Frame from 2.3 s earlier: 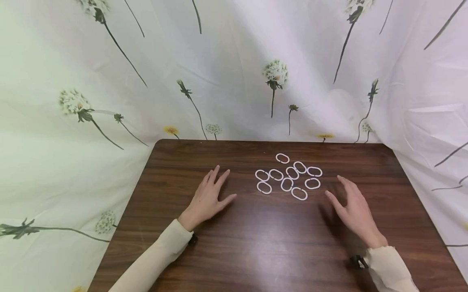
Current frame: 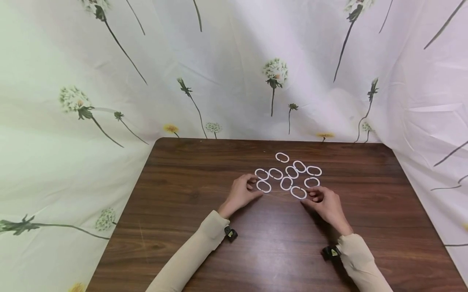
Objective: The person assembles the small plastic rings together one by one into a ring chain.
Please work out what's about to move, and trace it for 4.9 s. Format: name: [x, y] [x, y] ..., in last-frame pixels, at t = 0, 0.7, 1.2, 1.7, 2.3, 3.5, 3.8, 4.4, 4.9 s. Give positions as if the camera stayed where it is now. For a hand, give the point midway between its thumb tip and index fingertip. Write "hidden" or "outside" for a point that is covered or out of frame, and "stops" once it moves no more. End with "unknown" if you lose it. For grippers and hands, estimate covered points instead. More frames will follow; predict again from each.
white plastic ring: [263, 186] [264, 186] [264, 187] [264, 191] [264, 194] [264, 196] [266, 196] [268, 197] [272, 199]
white plastic ring: [298, 192] [299, 193] [298, 193] [299, 196] [300, 200] [294, 203] [290, 205] [286, 207] [283, 209]
left hand: [251, 185] [258, 184] [258, 186] [258, 190] [253, 188] [251, 193] [251, 194] [254, 196] [258, 199]
right hand: [295, 195] [291, 193] [292, 194] [293, 197] [293, 202] [291, 200] [287, 202] [283, 204] [280, 205]

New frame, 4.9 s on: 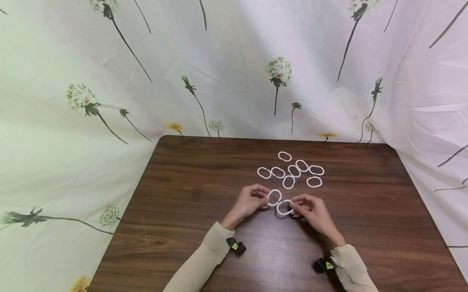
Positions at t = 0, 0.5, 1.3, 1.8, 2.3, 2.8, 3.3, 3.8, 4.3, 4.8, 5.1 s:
white plastic ring: [274, 197] [276, 200] [277, 207] [277, 213] stops
white plastic ring: [285, 208] [285, 209] [285, 206] [286, 205] [285, 205] [284, 205] [283, 205] [279, 204] [276, 203] stops
left hand: [261, 197] [263, 198] [265, 205] [265, 211] [266, 212] [266, 207] [266, 206] [263, 205] [260, 204] stops
right hand: [282, 203] [280, 205] [281, 201] [283, 201] [282, 202] [281, 203] [280, 203] [291, 195] [300, 189] [305, 182] [306, 180]

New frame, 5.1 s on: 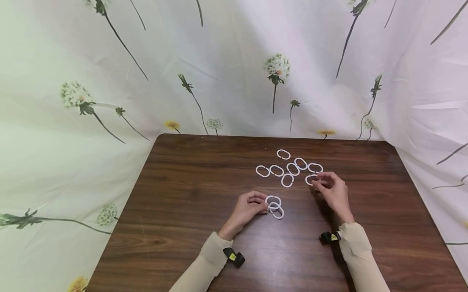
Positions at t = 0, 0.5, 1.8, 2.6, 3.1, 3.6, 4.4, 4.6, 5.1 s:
white plastic ring: [312, 180] [313, 180] [312, 181] [313, 184] [310, 186] [304, 188] [290, 193] [287, 194] [284, 196]
right hand: [305, 179] [307, 176] [303, 179] [306, 182] [304, 183] [298, 185] [284, 190] [281, 191] [278, 193]

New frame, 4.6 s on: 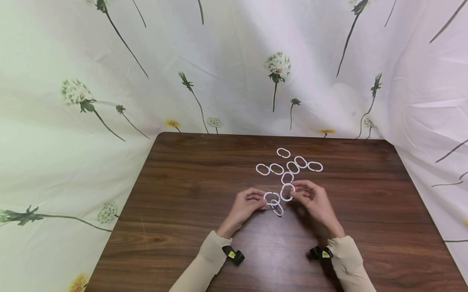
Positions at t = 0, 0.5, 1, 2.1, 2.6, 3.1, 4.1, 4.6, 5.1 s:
white plastic ring: [287, 192] [284, 194] [283, 195] [280, 195] [278, 193] [277, 193] [277, 194] [275, 194] [271, 192]
right hand: [282, 189] [278, 191] [277, 191] [274, 192] [273, 191] [271, 191] [272, 194] [277, 189] [292, 179]

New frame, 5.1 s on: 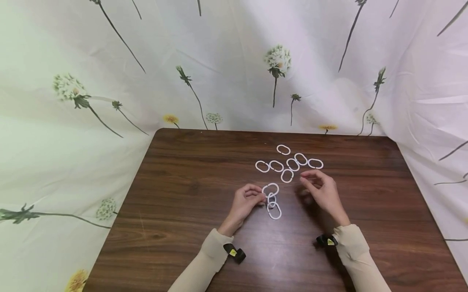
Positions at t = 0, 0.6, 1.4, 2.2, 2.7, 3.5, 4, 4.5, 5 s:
white plastic ring: [315, 164] [315, 164] [315, 164] [316, 164] [316, 164] [320, 168] [320, 170] [317, 174] [308, 176]
right hand: [292, 177] [307, 171] [312, 166] [309, 163] [309, 162] [310, 166] [313, 168] [310, 171] [302, 173]

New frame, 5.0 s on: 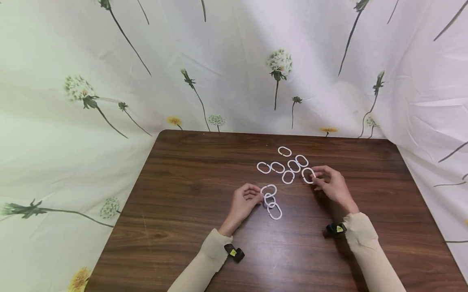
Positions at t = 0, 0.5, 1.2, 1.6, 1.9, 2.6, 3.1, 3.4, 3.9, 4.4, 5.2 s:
white plastic ring: [309, 176] [295, 178] [286, 180] [280, 182] [276, 183] [276, 183] [274, 183] stops
right hand: [303, 174] [290, 177] [280, 180] [274, 182] [271, 183] [270, 183] stops

